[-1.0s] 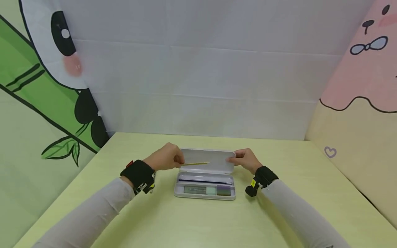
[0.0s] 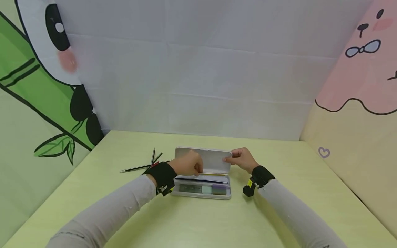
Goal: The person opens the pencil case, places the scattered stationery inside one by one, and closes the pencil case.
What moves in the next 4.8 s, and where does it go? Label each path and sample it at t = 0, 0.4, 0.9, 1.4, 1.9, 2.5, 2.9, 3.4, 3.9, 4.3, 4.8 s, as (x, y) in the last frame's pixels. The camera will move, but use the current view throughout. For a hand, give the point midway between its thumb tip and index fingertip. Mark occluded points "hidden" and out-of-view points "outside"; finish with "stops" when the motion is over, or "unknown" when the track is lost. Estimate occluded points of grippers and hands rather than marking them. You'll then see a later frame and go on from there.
dark blue striped pencil: (153, 159) (153, 159) (153, 159) (153, 159) (153, 159) (153, 159) (153, 159) (159, 164) (161, 162) (161, 160) (166, 158)
left hand: (195, 174) (194, 175) (196, 176) (195, 176) (184, 171) (164, 159) (150, 160) (148, 164) (147, 163) (144, 162) (151, 163)

